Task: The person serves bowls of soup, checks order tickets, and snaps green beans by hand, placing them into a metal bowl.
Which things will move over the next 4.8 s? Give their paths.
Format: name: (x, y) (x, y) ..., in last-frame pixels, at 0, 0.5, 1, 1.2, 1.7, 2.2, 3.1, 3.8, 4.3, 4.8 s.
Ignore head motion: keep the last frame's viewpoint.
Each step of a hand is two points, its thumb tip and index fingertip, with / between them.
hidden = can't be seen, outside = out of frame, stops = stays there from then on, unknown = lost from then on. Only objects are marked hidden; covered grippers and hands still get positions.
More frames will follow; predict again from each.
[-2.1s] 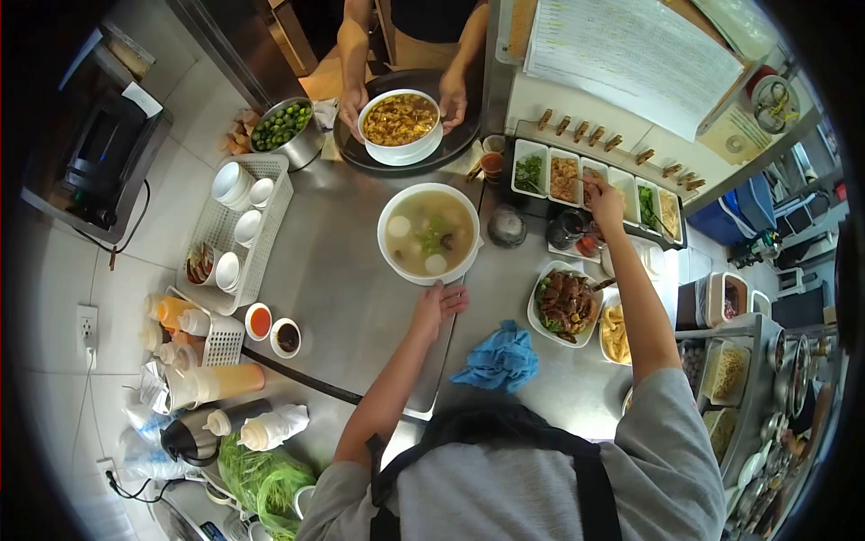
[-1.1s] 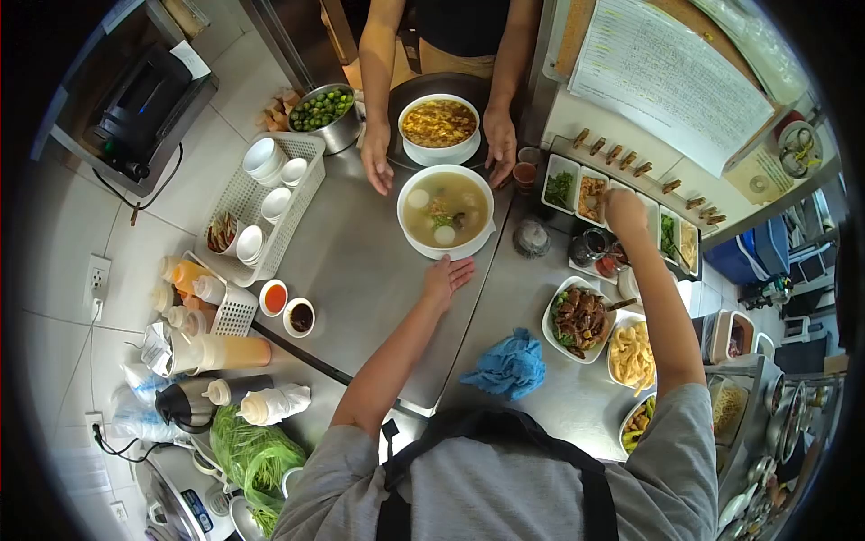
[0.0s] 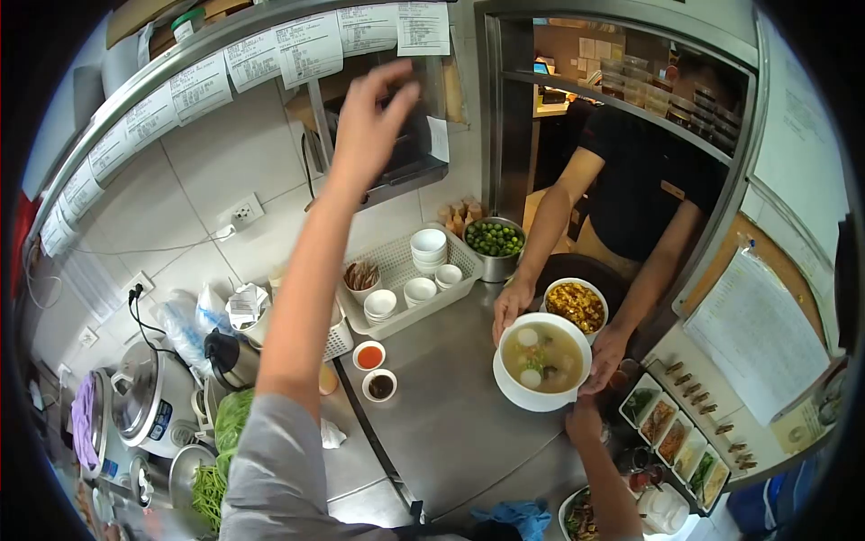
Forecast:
paper order ticket: (423, 28) (509, 339) (483, 431) (484, 430) (488, 434) (492, 435) (499, 407) (440, 13) (419, 19) (421, 16)
wooden clothespin: hidden (543, 450) (491, 448) (480, 449) (528, 449) (664, 421) (728, 413) hidden hidden hidden
left hand: (415, 95)/(403, 70) (483, 369)/(498, 346) (478, 460)/(481, 437) (477, 460)/(480, 437) (479, 461)/(482, 437) (478, 462)/(483, 438) (478, 432)/(483, 409) (432, 28)/(446, 0) (411, 25)/(408, 5) (415, 27)/(410, 17)
right hand: (569, 413)/(574, 399) (543, 455)/(549, 446) (489, 448)/(493, 446) (481, 452)/(486, 450) (534, 443)/(523, 444) (667, 427)/(666, 415) (718, 424)/(738, 406) (704, 538)/(705, 533) (684, 533)/(689, 522) (675, 540)/(681, 525)

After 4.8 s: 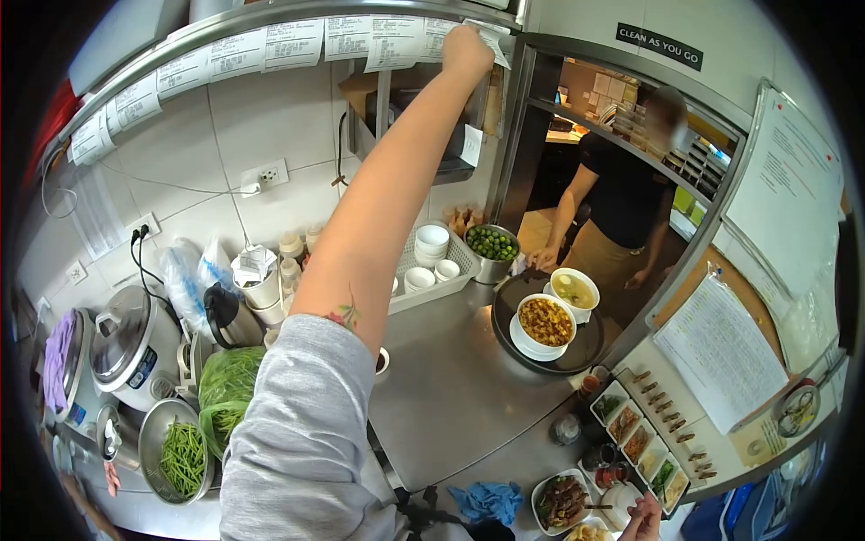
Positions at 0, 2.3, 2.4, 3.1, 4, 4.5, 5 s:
blue cleaning cloth: (487, 502) (487, 502) (487, 502) (499, 515) outside outside outside

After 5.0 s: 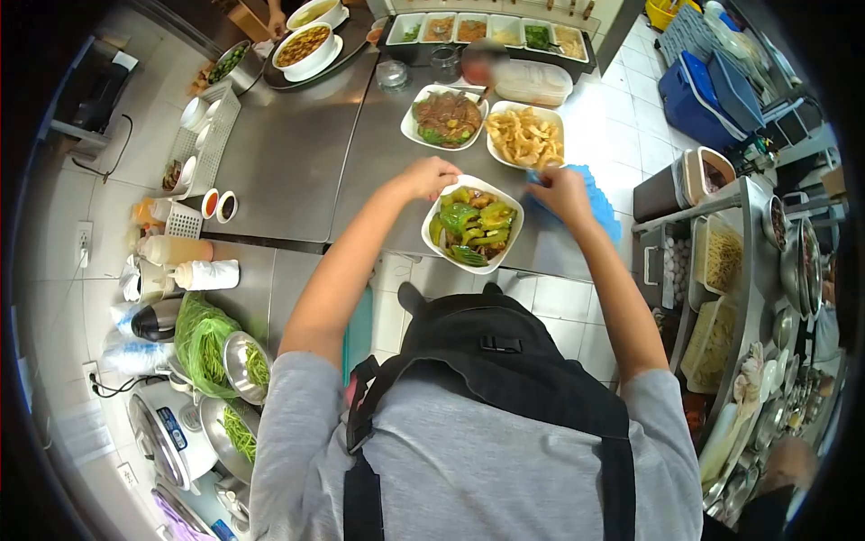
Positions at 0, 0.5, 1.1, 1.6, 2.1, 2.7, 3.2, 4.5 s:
blue cleaning cloth: (584, 200) (551, 201) (549, 205) (547, 210) (543, 217) (531, 218) (501, 210) (483, 208)
square white bowl of green stir-fry: (473, 225) (471, 228) (470, 237) (465, 226) (463, 229) (439, 224) (399, 198) (376, 102)
left hand: (457, 181)/(462, 180) (462, 180)/(462, 179) (433, 212)/(433, 208) (422, 233)/(419, 217) (417, 233)/(419, 230) (420, 259)/(421, 252) (366, 226)/(370, 221) (342, 125)/(351, 115)
right hand: (534, 186)/(541, 183) (477, 183)/(482, 179) (508, 231)/(522, 235) (528, 220)/(535, 219) (506, 207)/(515, 205) (490, 242)/(497, 245) (458, 184)/(460, 181) (465, 37)/(457, 42)

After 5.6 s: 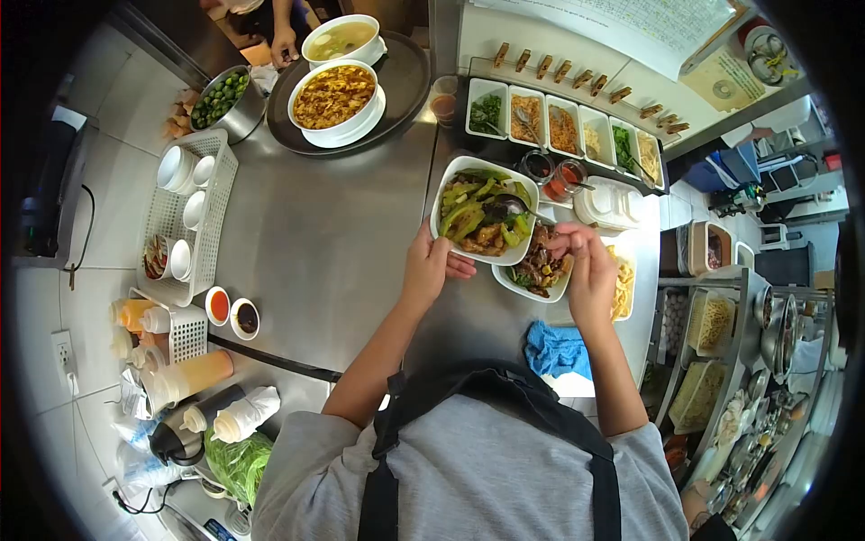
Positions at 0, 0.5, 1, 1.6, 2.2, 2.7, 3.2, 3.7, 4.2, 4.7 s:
square white bowl of green stir-fry: (484, 211) (431, 296) (445, 319) stops
metal sauce spoon: (520, 211) (549, 177) hidden hidden hidden hidden hidden hidden hidden hidden
squeeze bottle wrapped in white paper: (246, 414) (246, 414) (246, 414) (257, 409) (480, 358) (507, 348) (510, 351) (519, 346) (524, 337) (524, 338)
left hand: (445, 241)/(450, 222) (398, 330)/(396, 304) (364, 368)/(339, 353) (279, 402)/(251, 415) (384, 429)/(344, 404) (378, 424)/(358, 409) (380, 430)/(364, 417) (384, 427)/(376, 417) (402, 418)/(392, 405) (462, 416)/(457, 398)
right hand: (578, 235)/(565, 225) (561, 175)/(560, 167) (537, 353)/(534, 344) (486, 409)/(480, 377) (490, 390)/(490, 337) (519, 384)/(521, 322) (533, 385)/(524, 326) (541, 372)/(528, 319) (558, 349)/(527, 314) (548, 360)/(533, 313)

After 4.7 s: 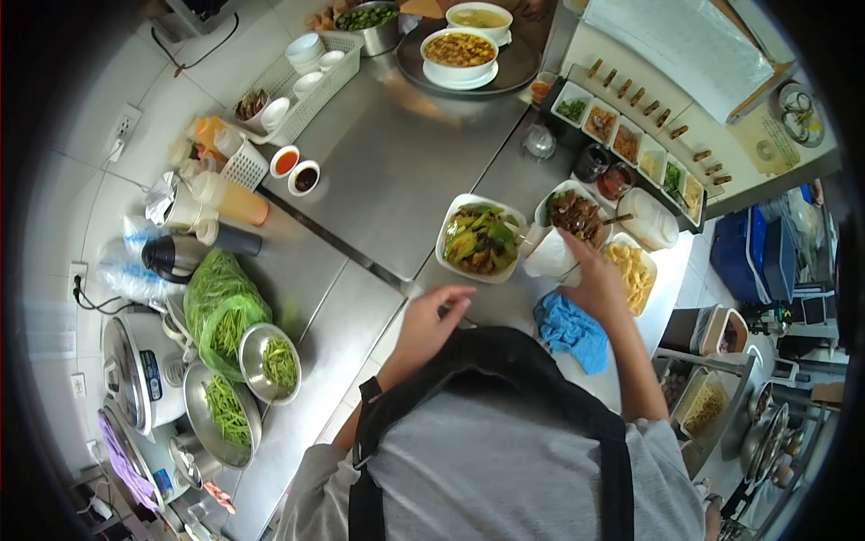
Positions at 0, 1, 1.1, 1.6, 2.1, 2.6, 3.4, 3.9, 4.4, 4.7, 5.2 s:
squeeze bottle wrapped in white paper: (549, 253) (256, 243) (251, 242) stops
wooden clothespin: (595, 68) (592, 68) (593, 69) (479, 180) (472, 184) stops
green bean: hidden hidden hidden hidden hidden hidden hidden hidden (229, 382) (236, 390) (245, 399)
left hand: (467, 305)/(470, 285) (266, 232)/(244, 241) (262, 230)/(239, 240) (394, 253)/(387, 242) (437, 258)/(434, 240) (484, 346)/(482, 328) (229, 356)/(225, 351) (227, 354)/(224, 347) (228, 390)/(225, 382) (240, 397)/(236, 388) (236, 398)/(237, 383)
right hand: (563, 290)/(564, 230) (589, 62)/(592, 58) (591, 60)/(592, 55) (491, 168)/(487, 163) (470, 174)/(465, 154) (537, 328)/(538, 319) (319, 350)/(312, 323) (272, 351)/(262, 324) (231, 383)/(234, 373) (234, 389)/(244, 387) (249, 402)/(259, 413)

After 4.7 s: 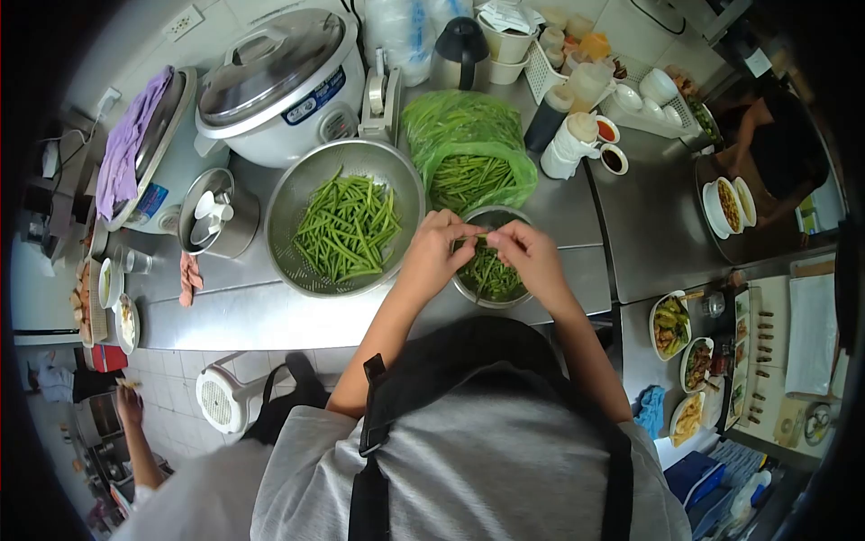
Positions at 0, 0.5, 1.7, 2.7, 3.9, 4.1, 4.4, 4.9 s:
green bean: (481, 235) (483, 254) (365, 259) hidden hidden hidden hidden hidden
green bean: hidden hidden hidden hidden hidden (494, 208) (496, 241) (497, 244)
left hand: (472, 245)/(480, 232) (480, 242)/(489, 231) (391, 261)/(383, 245) (488, 182)/(479, 179) (471, 186)/(464, 179) (473, 214)/(475, 205) (482, 243)/(487, 232) (497, 238)/(498, 236)
right hand: (495, 235)/(495, 242) (491, 261)/(477, 279) (520, 246)/(520, 237) (550, 262)/(556, 263) (553, 259)/(552, 250) (532, 243)/(530, 232) (511, 251)/(511, 250) (518, 252)/(500, 252)

